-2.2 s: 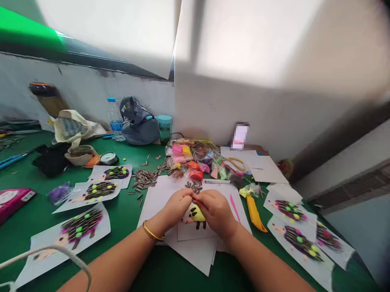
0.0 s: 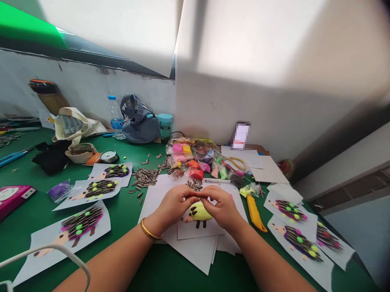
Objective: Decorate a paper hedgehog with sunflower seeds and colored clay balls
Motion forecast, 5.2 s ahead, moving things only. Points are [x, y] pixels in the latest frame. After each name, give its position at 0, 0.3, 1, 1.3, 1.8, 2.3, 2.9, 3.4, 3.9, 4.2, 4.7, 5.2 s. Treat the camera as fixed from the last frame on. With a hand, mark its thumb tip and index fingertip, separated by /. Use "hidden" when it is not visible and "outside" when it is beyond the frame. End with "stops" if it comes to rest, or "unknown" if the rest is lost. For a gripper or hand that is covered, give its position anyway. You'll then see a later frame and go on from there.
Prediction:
sunflower seed shell: [197, 195] [199, 200] [198, 215] [198, 215] [198, 216] [197, 216] [197, 216] [197, 216] [197, 216] [197, 216] hidden hidden
sunflower seed shell: [210, 191] [210, 191] [210, 191] [210, 191] [210, 191] [210, 191] [211, 190] [214, 188] [214, 189] [206, 185] [196, 193] [195, 202]
left hand: [197, 198]/[199, 198] [197, 202]/[198, 203] [188, 205]/[192, 204] [188, 205]/[192, 204] [189, 205]/[192, 205] [188, 205]/[191, 204] [188, 205]/[191, 204] [179, 187]/[182, 189] [180, 191]/[181, 193] [185, 186]/[189, 183] [198, 194]/[195, 194] [185, 201]/[190, 202]
right hand: [203, 199]/[195, 195] [204, 200]/[201, 200] [204, 215]/[201, 217] [204, 213]/[200, 217] [202, 215]/[198, 218] [220, 189]/[214, 189] [215, 190]/[214, 192] [218, 187]/[214, 187] [217, 188]/[213, 186] [209, 189]/[204, 185] [200, 195]/[197, 195] [199, 200]/[196, 202]

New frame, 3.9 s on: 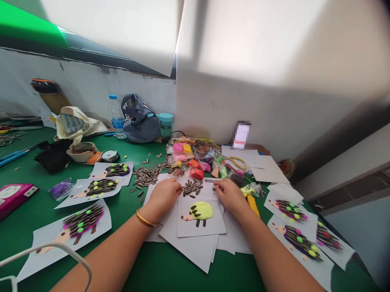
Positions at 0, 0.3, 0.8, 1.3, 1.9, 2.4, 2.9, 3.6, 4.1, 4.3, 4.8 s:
sunflower seed shell: [214, 188] [206, 184] [196, 192] [195, 201] [194, 204] stops
left hand: [181, 190]/[182, 193] [185, 185]/[189, 182] [198, 193]/[195, 193] [185, 200]/[190, 201] [186, 204]/[193, 205] [185, 205]/[193, 206] [185, 206]/[194, 206] [183, 207]/[194, 207] [183, 207]/[194, 208] [183, 206]/[193, 206] [190, 197]/[193, 197]
right hand: [218, 187]/[213, 185] [209, 188]/[204, 184] [200, 195]/[197, 195] [199, 200]/[196, 201] [198, 201]/[194, 203] [197, 203]/[195, 204] [200, 203]/[195, 202] [200, 203]/[196, 204] [199, 204]/[196, 206] [201, 200]/[197, 201] [216, 189]/[214, 190]

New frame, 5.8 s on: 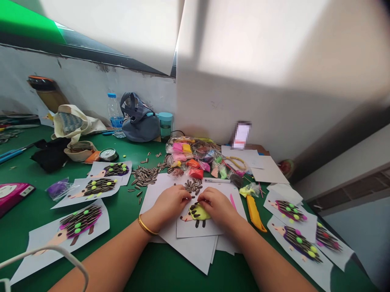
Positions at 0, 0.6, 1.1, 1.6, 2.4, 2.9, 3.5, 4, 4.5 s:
left hand: [187, 199]/[191, 201] [187, 199]/[191, 202] [187, 200]/[191, 202] [187, 200]/[192, 202] [187, 200]/[192, 202] [191, 196]/[191, 200] [198, 197]/[199, 196] [190, 195]/[193, 196] [188, 196]/[191, 198]

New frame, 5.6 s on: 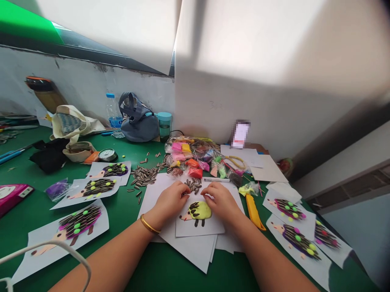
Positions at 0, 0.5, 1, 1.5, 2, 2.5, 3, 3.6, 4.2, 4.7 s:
sunflower seed shell: hidden [203, 193] [198, 192] [197, 192] [199, 195] [195, 194] [192, 194] [194, 194] [196, 189] [207, 187]
left hand: [186, 195]/[190, 194] [188, 195]/[193, 196] [195, 196]/[197, 194] [195, 195]/[200, 192] [197, 195]/[200, 193] [196, 198]/[194, 194] [190, 201]/[190, 197] [192, 198]/[194, 196] [194, 193]/[196, 190] [189, 192]/[192, 194]
right hand: [206, 197]/[200, 196] [207, 191]/[205, 193] [204, 195]/[200, 194] [202, 195]/[200, 193] [201, 195]/[197, 198] [198, 198]/[194, 195] [195, 200]/[194, 203] [196, 197]/[194, 201] [199, 192]/[197, 199] [209, 188]/[207, 191]

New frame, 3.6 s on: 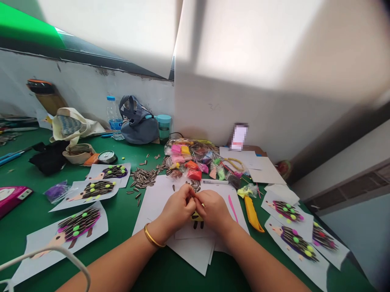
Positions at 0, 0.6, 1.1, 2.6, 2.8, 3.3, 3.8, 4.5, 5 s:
sunflower seed shell: [194, 195] [195, 191] [206, 188] [200, 208] [200, 208] [199, 209] [197, 210] stops
right hand: [195, 199]/[193, 203] [198, 194]/[196, 201] [209, 190]/[206, 193] [206, 209]/[199, 209] [206, 209]/[200, 209] [206, 212]/[198, 212] [201, 210]/[196, 211] [199, 211]/[195, 212] [206, 209]/[200, 208]

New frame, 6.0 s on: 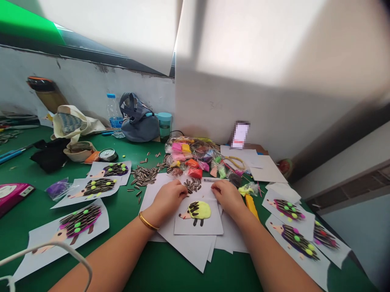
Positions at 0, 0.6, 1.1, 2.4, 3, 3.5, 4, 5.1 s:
sunflower seed shell: [212, 187] [197, 193] [200, 197] [200, 211] stops
left hand: [185, 194]/[188, 196] [196, 194]/[196, 191] [192, 206]/[196, 190] [186, 229]/[199, 193] stops
right hand: [215, 189]/[211, 190] [199, 200]/[199, 196] [206, 199]/[203, 199] [205, 210]/[203, 213] [205, 210]/[202, 213] [203, 210]/[201, 213] [204, 209]/[202, 212] [217, 189]/[214, 190]

